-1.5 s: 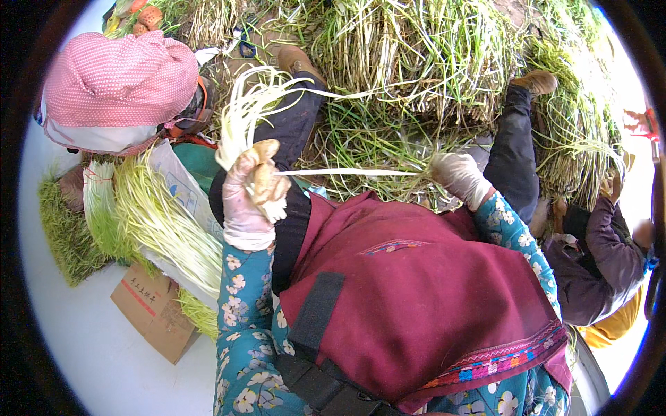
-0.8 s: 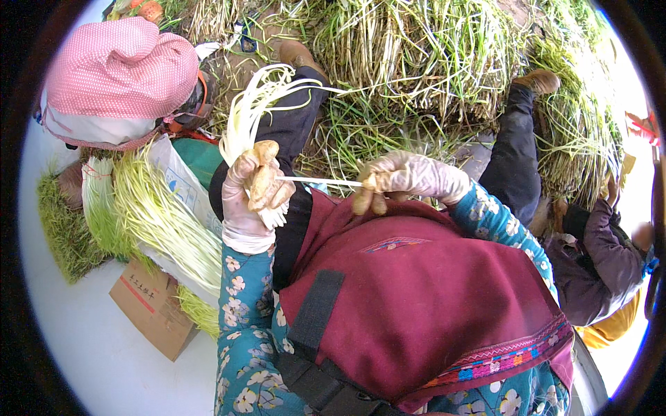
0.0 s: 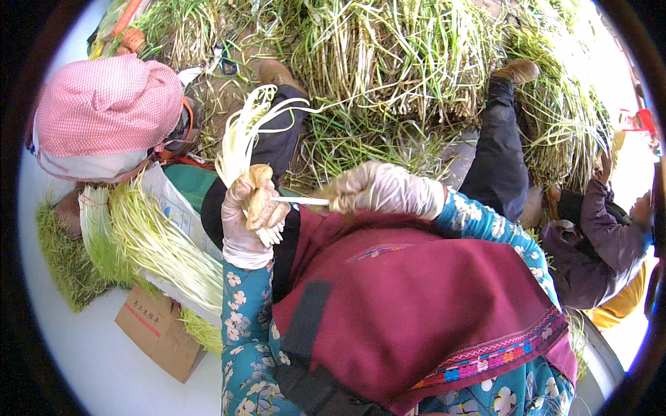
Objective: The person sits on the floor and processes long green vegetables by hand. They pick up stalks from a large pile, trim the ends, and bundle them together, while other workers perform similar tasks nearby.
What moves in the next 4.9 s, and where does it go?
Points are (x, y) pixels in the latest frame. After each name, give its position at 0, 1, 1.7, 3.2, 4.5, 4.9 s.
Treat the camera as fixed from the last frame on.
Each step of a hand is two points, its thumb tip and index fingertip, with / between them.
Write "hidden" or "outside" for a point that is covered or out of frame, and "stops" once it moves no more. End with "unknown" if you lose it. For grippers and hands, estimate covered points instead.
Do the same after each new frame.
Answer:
bunch of peeled pale yellow stalks: (237, 151) (241, 139) (217, 180) (305, 146) (277, 142) (218, 155)
single long pale stalk: hidden hidden (541, 145) (368, 175) (344, 178) (300, 212)
left hand: (237, 181)/(251, 182) (238, 161)/(259, 147) (228, 195)/(236, 191) (340, 162)/(350, 158) (296, 154)/(312, 157) (214, 180)/(229, 185)
right hand: (341, 209)/(325, 204) (417, 117)/(424, 116) (576, 98)/(553, 80) (377, 208)/(365, 200) (379, 177)/(381, 171) (418, 171)/(423, 168)

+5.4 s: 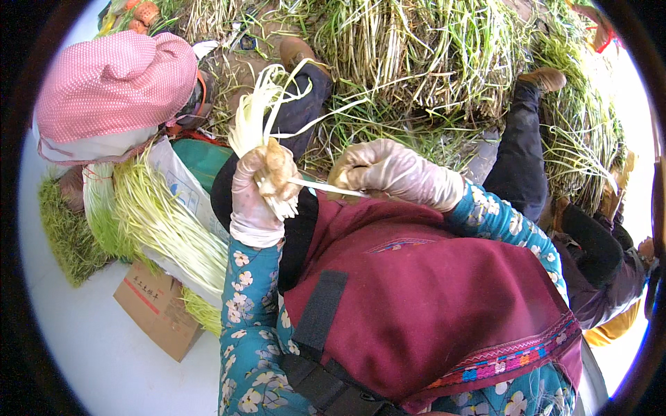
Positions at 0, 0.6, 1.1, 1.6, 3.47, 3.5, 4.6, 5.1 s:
bunch of peeled pale yellow stalks: (252, 130) (228, 132) (250, 112) (281, 110) (262, 115) (261, 115) (277, 122) (289, 133)
single long pale stalk: (325, 187) (303, 193) (354, 95) hidden hidden hidden hidden hidden
left hand: (251, 150)/(264, 160) (213, 161)/(234, 162) (262, 127)/(282, 104) (293, 135)/(313, 132) (268, 125)/(296, 116) (269, 125)/(296, 116) (291, 188)/(324, 166) (318, 169)/(348, 171)
right hand: (343, 185)/(338, 189) (414, 174)/(412, 156) (376, 143)/(367, 158) (430, 116)/(424, 108) (573, 112)/(575, 94) (570, 106)/(573, 89) (432, 89)/(437, 87) (424, 147)/(418, 138)

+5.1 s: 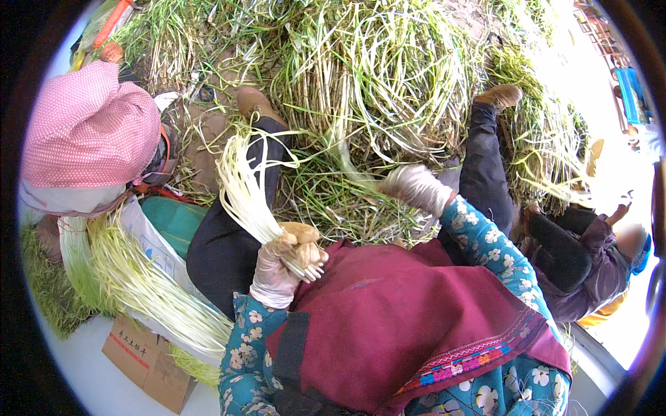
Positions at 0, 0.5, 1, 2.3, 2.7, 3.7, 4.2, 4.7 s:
bunch of peeled pale yellow stalks: (252, 206) (263, 195) (264, 204) (295, 193) (299, 190) (252, 208) (250, 217) (232, 231)
long green-tipped stalk: hidden (378, 89) (447, 91) (344, 200) (346, 197) (305, 199) (299, 211) (279, 223)
left hand: (284, 239)/(312, 237) (302, 226)/(326, 225) (297, 226)/(323, 222) (328, 218)/(336, 213) (334, 221)/(336, 220) (275, 231)/(285, 234) (262, 250)/(280, 256) (258, 267)/(286, 253)
right hand: (385, 192)/(378, 184) (393, 101)/(395, 97) (485, 80)/(471, 78) (345, 241)/(337, 232) (350, 208)/(345, 217) (429, 188)/(429, 185) (334, 174)/(318, 168) (409, 165)/(400, 160)

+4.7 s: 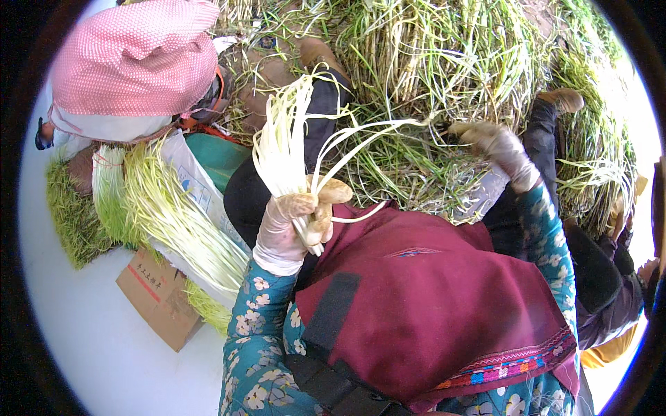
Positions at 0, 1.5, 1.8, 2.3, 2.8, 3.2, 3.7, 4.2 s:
bunch of peeled pale yellow stalks: (283, 161) (321, 170) (288, 165) (259, 170) (297, 206) (272, 227) (272, 251) (273, 251)
long green-tipped stalk: (335, 161) (378, 186) (337, 153) (349, 205) (358, 240) hidden hidden hidden
left hand: (304, 201)/(335, 195) (341, 221)/(358, 225) (297, 198)/(331, 192) (269, 197)/(302, 155) (334, 227)/(355, 216) (291, 243)/(317, 186) (308, 209)/(331, 172) (315, 211)/(348, 187)
right hand: (469, 139)/(460, 132) (428, 135)/(427, 131) (449, 172)/(445, 149) (396, 235)/(390, 236) (381, 256)/(370, 239) (402, 238)/(388, 212) (322, 339)/(293, 270) (312, 323)/(292, 226)

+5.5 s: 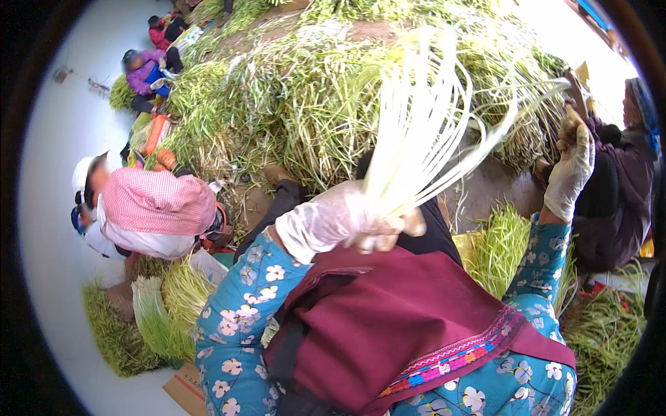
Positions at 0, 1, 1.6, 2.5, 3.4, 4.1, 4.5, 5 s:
bunch of peeled pale yellow stalks: (411, 151) (331, 224) (330, 233) (355, 208) (363, 222) (357, 224) (359, 228) (350, 242)
clump of torn leaf tips: hidden hidden hidden hidden hidden (458, 126) (369, 84) (313, 199)
left hand: (401, 230)/(404, 225) (251, 289)/(242, 276) (239, 280)/(225, 255) (319, 256)/(309, 246) (312, 265)/(301, 263) (292, 278)/(292, 266) stops
right hand: (583, 130)/(571, 114) (370, 198)/(342, 178) (357, 203)/(348, 195) (373, 188)/(352, 171) (433, 180)/(431, 172) (456, 119)/(450, 120) (381, 53)/(368, 63) (317, 173)/(306, 161)

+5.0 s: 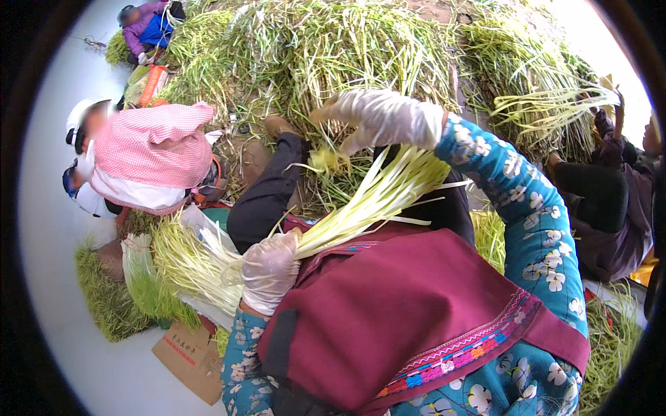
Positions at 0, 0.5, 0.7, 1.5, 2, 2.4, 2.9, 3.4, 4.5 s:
bunch of peeled pale yellow stalks: (359, 210) (367, 208) (368, 200) (370, 201) (360, 192) (386, 182) (374, 190) (380, 194) (371, 208)
left hand: (293, 247)/(295, 232) (291, 247)/(294, 230) (290, 247)/(294, 231) (285, 240)/(289, 221) (272, 222)/(278, 197) (292, 208)/(297, 188) (297, 239)/(297, 229) (292, 246)/(298, 230) (292, 241)/(296, 225)
right hand: (333, 131)/(321, 115) (409, 159)/(396, 146) (407, 158)/(396, 149) (435, 155)/(431, 145) (430, 143)/(427, 132) (464, 156)/(463, 146) (447, 192)/(442, 175) (426, 193)/(430, 192) (412, 142)/(402, 136)

